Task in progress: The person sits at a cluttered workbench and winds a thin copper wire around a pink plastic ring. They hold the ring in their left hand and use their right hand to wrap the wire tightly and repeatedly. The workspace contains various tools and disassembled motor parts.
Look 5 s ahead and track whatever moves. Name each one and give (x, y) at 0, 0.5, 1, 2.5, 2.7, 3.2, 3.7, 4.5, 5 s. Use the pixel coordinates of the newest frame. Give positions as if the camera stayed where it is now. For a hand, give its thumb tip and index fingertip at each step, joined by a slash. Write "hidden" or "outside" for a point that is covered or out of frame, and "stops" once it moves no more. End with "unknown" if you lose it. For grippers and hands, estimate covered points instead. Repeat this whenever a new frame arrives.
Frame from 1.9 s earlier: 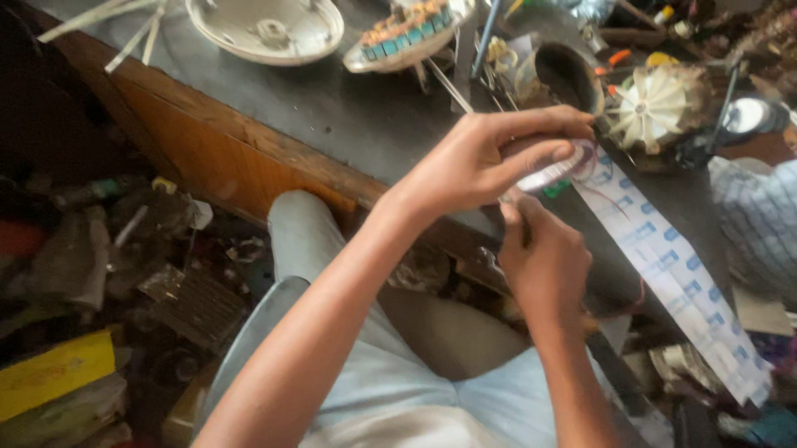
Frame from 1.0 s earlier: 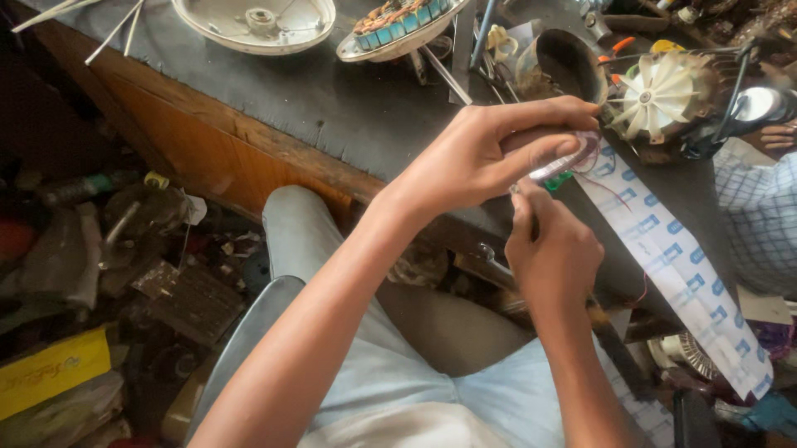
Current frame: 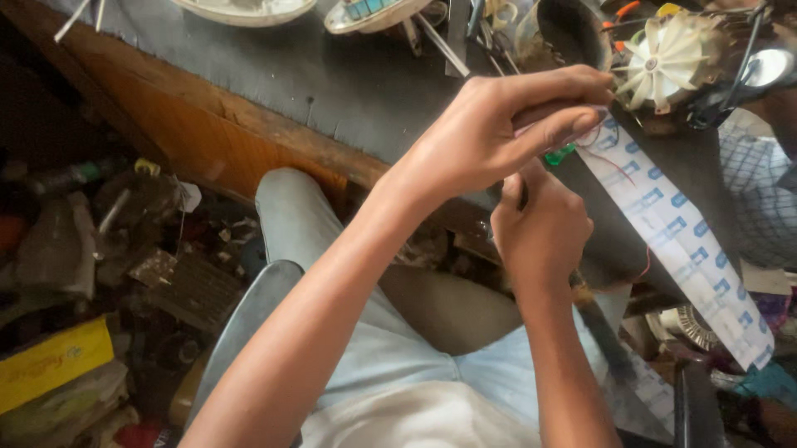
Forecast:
pink-rimmed ring: (558, 121) (558, 118) (555, 121) (516, 145) (526, 153) (548, 154) (506, 137) (494, 96) (530, 121)
long metal tool with black handle: (577, 284) (582, 278) (588, 288) (534, 304) (495, 317) (484, 317) (465, 331) (582, 243) (581, 283)
left hand: (594, 119)/(609, 79) (589, 121)/(605, 81) (588, 111)/(607, 69) (508, 163)/(526, 92) (510, 164)/(526, 126) (537, 183)/(548, 157) (476, 127)/(485, 109) (488, 73)/(499, 32) (526, 123)/(543, 70)
right hand: (511, 169)/(515, 157) (520, 161)/(523, 162) (518, 171)/(522, 172) (488, 247)/(493, 223) (408, 294)/(402, 274) (397, 289)/(388, 277) (386, 309)/(377, 297) (493, 148)/(494, 121) (496, 179)/(496, 162)

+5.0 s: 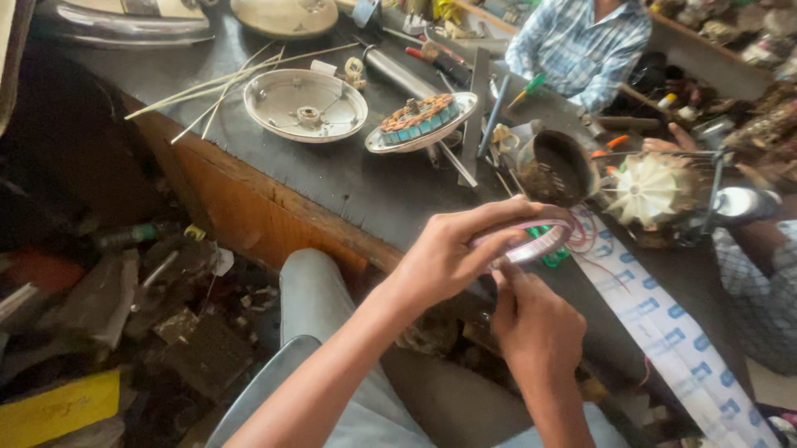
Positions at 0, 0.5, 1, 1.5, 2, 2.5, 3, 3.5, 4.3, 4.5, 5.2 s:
long metal tool with black handle: (578, 371) (568, 372) (567, 362) (569, 379) (568, 377) (570, 363) (561, 387) (558, 373) (565, 375) (563, 383) (563, 392)

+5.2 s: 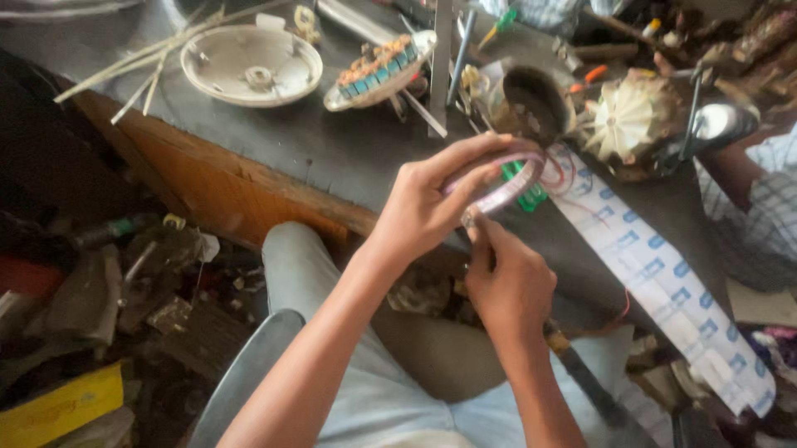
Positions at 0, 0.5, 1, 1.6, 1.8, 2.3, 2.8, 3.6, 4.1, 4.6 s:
long metal tool with black handle: (549, 330) (546, 324) (541, 333) (543, 321) (549, 311) (547, 317) (542, 322) (541, 327) (536, 297) (539, 324)
left hand: (499, 169)/(506, 129) (501, 176)/(510, 143) (503, 179)/(515, 143) (504, 173)/(517, 137) (499, 181)/(510, 151) (497, 171)/(509, 139) (487, 182)/(497, 141) (483, 192)/(497, 151) (483, 191)/(492, 150) (484, 182)/(497, 142)
right hand: (476, 227)/(474, 212) (476, 222)/(476, 211) (471, 221)/(470, 204) (474, 226)/(470, 206) (470, 221)/(469, 209) (474, 226)/(471, 211) (474, 224)/(472, 215) (467, 217)/(470, 208) (466, 213)/(470, 209) (469, 222)/(470, 210)

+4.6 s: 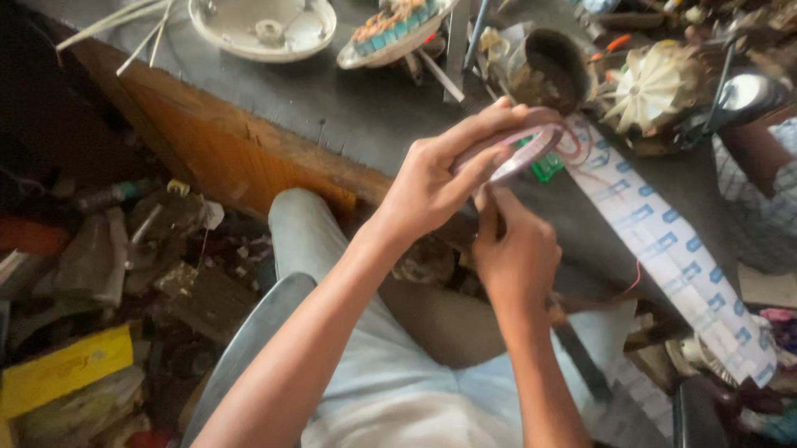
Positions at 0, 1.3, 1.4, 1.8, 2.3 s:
long metal tool with black handle: (552, 302) (549, 289) (549, 301) (549, 291) (539, 292)
right hand: (482, 198)/(484, 186) (478, 195)/(477, 185) (480, 196)/(476, 182) (474, 193)/(472, 188) (473, 192)/(468, 180)

